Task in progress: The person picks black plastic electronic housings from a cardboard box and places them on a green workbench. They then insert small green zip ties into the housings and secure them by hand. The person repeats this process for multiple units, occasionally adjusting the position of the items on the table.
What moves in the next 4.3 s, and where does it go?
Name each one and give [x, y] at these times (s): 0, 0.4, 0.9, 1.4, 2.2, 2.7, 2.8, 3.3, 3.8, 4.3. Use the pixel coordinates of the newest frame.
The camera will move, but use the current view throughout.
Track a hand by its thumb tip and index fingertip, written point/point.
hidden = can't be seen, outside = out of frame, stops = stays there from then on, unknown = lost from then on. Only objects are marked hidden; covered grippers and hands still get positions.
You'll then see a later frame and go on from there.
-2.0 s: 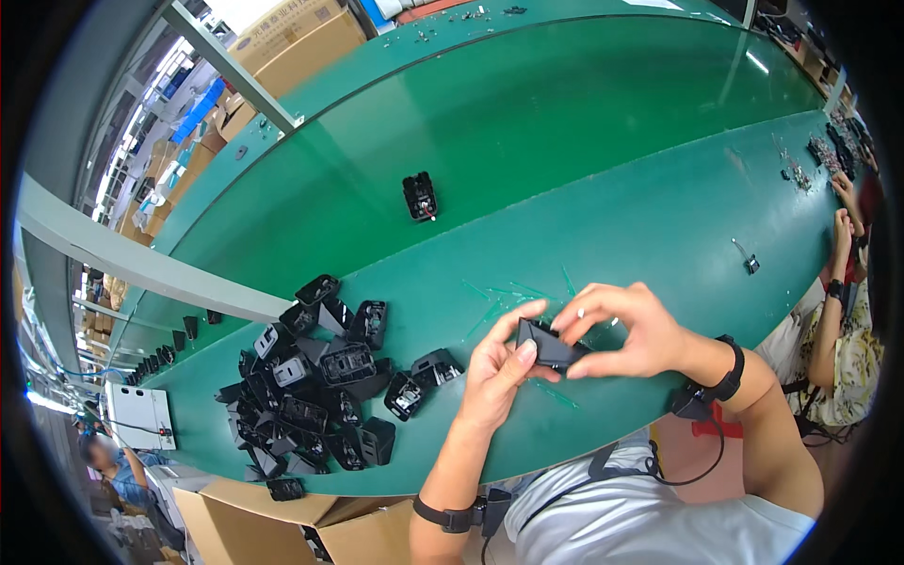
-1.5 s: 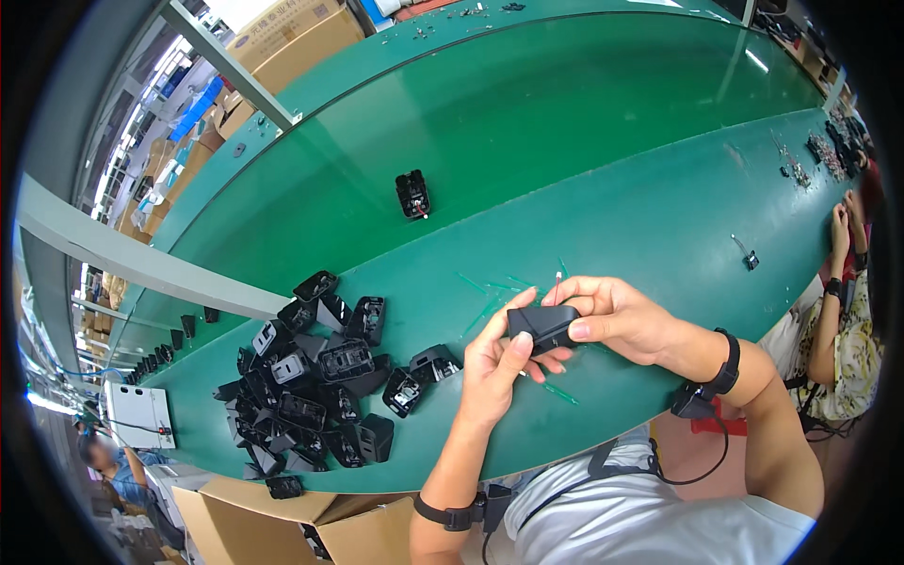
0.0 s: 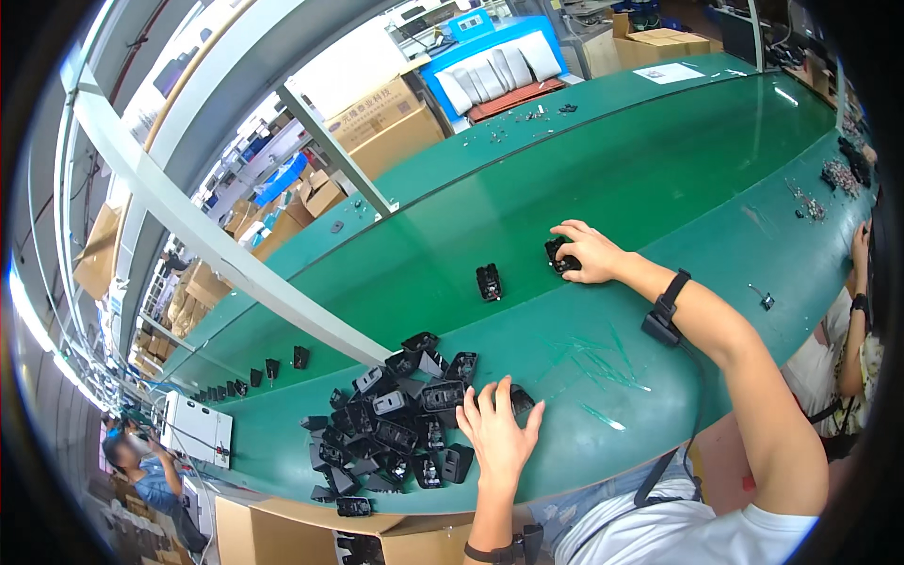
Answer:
black plastic housing: [518, 404] [514, 398] [577, 363] [552, 354] [587, 358] [587, 353] [578, 350] [579, 353] [581, 344] [587, 347]
small wired component: [766, 301] [766, 301] [672, 311] [604, 371] [615, 322] [610, 320] [609, 319] [597, 340] stops
left hand: [540, 407]/[503, 379] [524, 403]/[501, 367] [592, 370]/[572, 318] [574, 357]/[538, 337] [604, 373]/[584, 342] [606, 372]/[578, 338] [601, 371]/[573, 338] [599, 371]/[576, 336] [595, 375]/[582, 334] [600, 370]/[587, 333]
right hand: [569, 278]/[562, 260] [733, 257]/[740, 241] [675, 313]/[668, 308] [600, 396]/[594, 367] [617, 335]/[610, 323] [617, 335]/[609, 322] [615, 334]/[608, 322] [605, 354]/[603, 343] [605, 352]/[610, 346] [604, 357]/[604, 353]

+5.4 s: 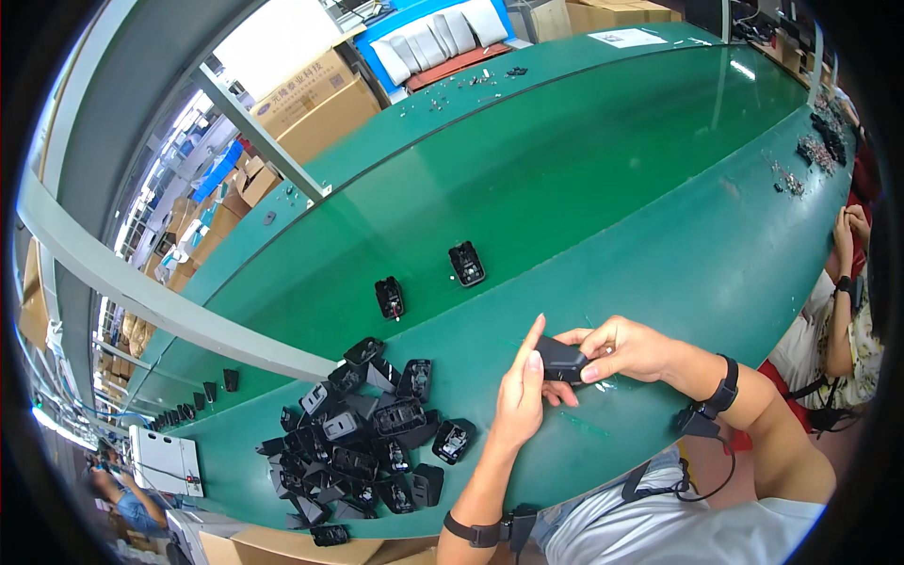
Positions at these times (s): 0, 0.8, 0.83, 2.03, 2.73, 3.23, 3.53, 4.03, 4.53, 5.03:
black plastic housing: [562, 362] [479, 273] stops
bunch of green zip ties: [586, 393] [586, 393] [586, 393] hidden hidden [577, 395] [574, 388] [560, 394] [544, 401] [548, 390]
left hand: [532, 354]/[538, 321] [551, 361]/[533, 333] [559, 367]/[533, 330] [528, 358]/[520, 335] [537, 340]/[532, 329] [557, 355]/[539, 341] [568, 394]/[549, 362] [555, 360]/[545, 349] [535, 366]/[528, 353] [547, 413]/[521, 387]
right hand: [585, 381]/[568, 372] [554, 280]/[541, 248] [562, 292]/[548, 258] [532, 398]/[511, 356] [560, 397]/[540, 364] [601, 405]/[578, 347] [623, 409]/[596, 326] [566, 425]/[543, 353] [572, 407]/[548, 363] [585, 391]/[573, 355]

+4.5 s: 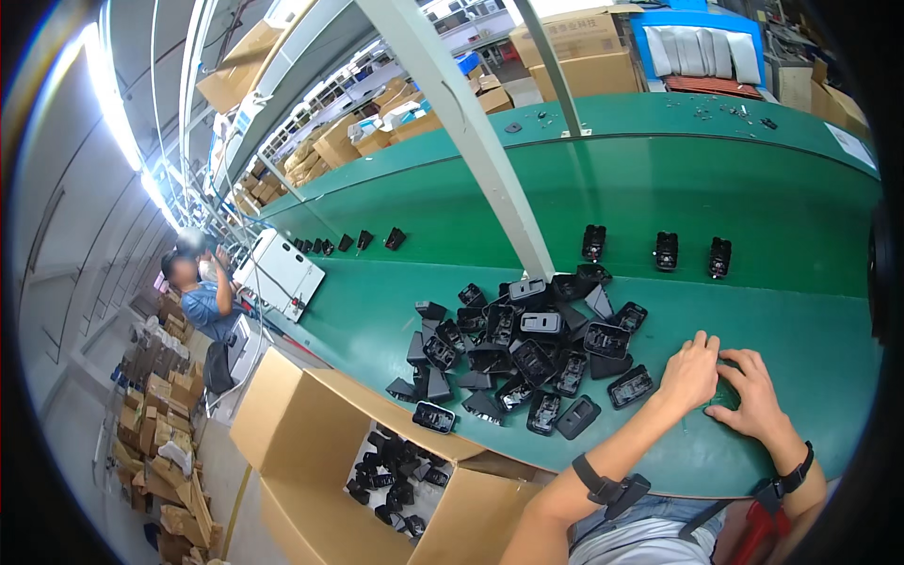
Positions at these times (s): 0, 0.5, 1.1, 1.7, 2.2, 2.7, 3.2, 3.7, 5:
bunch of green zip ties: [722, 384] [717, 383] [717, 388] [720, 391] [718, 392] [713, 392] [730, 375] [732, 368] [751, 393]
left hand: [706, 365]/[707, 351] [694, 410]/[689, 376] [698, 393]/[706, 370] [700, 396]/[705, 383] [704, 400]/[708, 387] [702, 403]/[710, 383] [712, 384]/[712, 371] [722, 380]/[730, 353] [623, 408]/[622, 376]
right hand: [710, 417]/[720, 366] [730, 406]/[738, 371] [718, 403]/[722, 384] [719, 403]/[721, 390] [719, 406]/[724, 393] [721, 407]/[725, 394] [730, 386]/[730, 377] [734, 374]/[726, 382] [796, 354]/[799, 331]

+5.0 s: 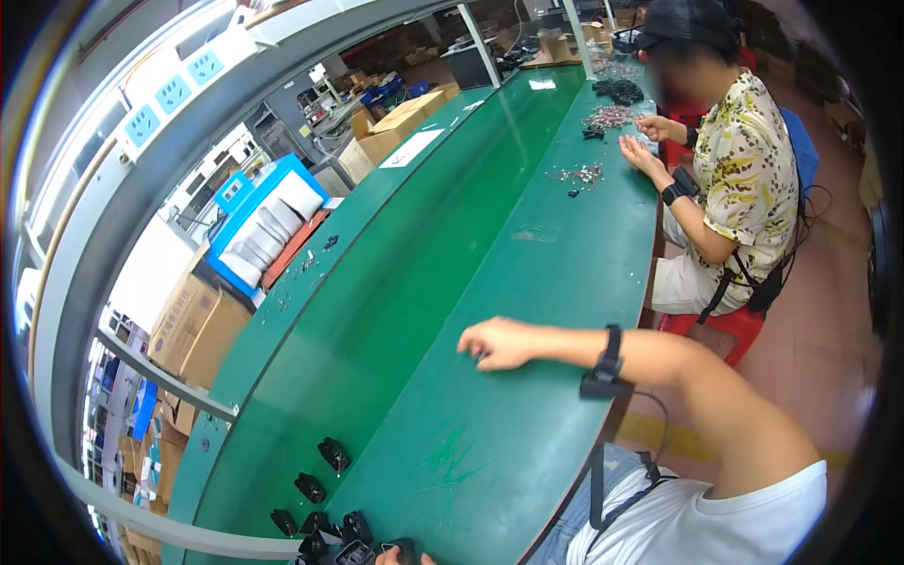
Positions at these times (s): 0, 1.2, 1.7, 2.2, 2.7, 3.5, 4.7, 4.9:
black plastic housing: [404, 552] [435, 459] [434, 465] [441, 460] [443, 461] [435, 454] stops
small wired component: hidden hidden [428, 446] [410, 445] [406, 456] [401, 442] [399, 456] [398, 455]
left hand: [428, 552]/[395, 547] [448, 450]/[425, 447] [450, 457]/[427, 451] [449, 449]/[437, 444] [437, 449]/[436, 445] [451, 457]/[410, 438] [464, 447]/[425, 436] [463, 448]/[425, 437]
right hand: [485, 365]/[469, 352] [430, 445]/[430, 441] [439, 452]/[431, 448] [442, 437]/[435, 435] [447, 441]/[447, 435] [442, 436]/[440, 429] [452, 445]/[446, 447] [452, 443]/[445, 445]

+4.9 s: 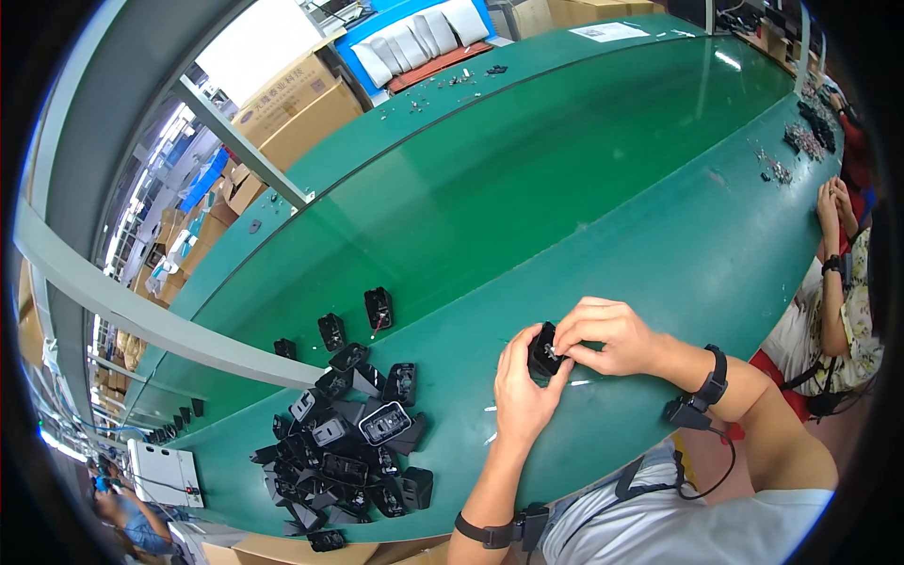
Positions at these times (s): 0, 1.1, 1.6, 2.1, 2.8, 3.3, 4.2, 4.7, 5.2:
black plastic housing: [545, 353] [543, 360] [545, 357] [548, 350] [535, 352] [505, 252] [472, 272] stops
bunch of green zip ties: [573, 374] [573, 374] [573, 374] [573, 374] [573, 374] [573, 374] [513, 403] [509, 423] [511, 423]
left hand: [569, 360]/[539, 327] [571, 360]/[539, 328] [569, 362]/[539, 331] [573, 361]/[542, 326] [576, 359]/[546, 323] [547, 354]/[530, 335] [467, 362]/[474, 336] [466, 348]/[468, 332] [479, 347]/[477, 333]
right hand: [569, 351]/[566, 351] [560, 374]/[556, 351] [569, 350]/[561, 360] [571, 342]/[547, 350] [575, 341]/[561, 352] [525, 264]/[518, 251] [538, 437]/[521, 380] [527, 437]/[503, 417] [531, 424]/[521, 414]

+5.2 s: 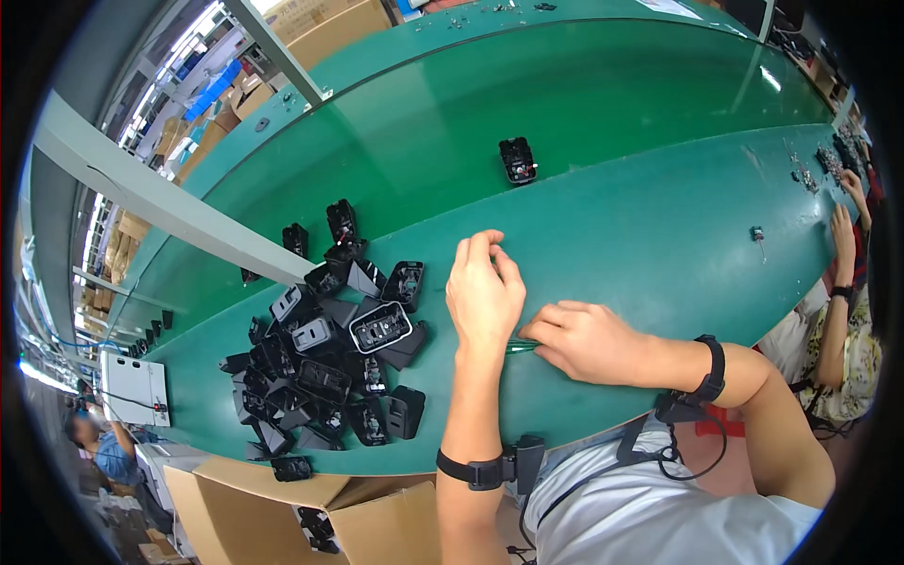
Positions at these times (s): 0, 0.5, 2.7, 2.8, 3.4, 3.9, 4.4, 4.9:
bunch of green zip ties: [523, 346] [587, 265] [626, 216] [626, 215] [624, 216] [624, 214] [627, 216] [650, 217]
left hand: [497, 255]/[496, 240] [517, 261]/[514, 245] [542, 252]/[540, 261] [543, 252]/[541, 261] [547, 257]/[543, 265] [548, 253]/[549, 261] [556, 259]/[554, 266] [581, 284]/[573, 284]
right hand: [543, 352]/[534, 338] [599, 280]/[590, 263] [606, 249]/[599, 243] stops

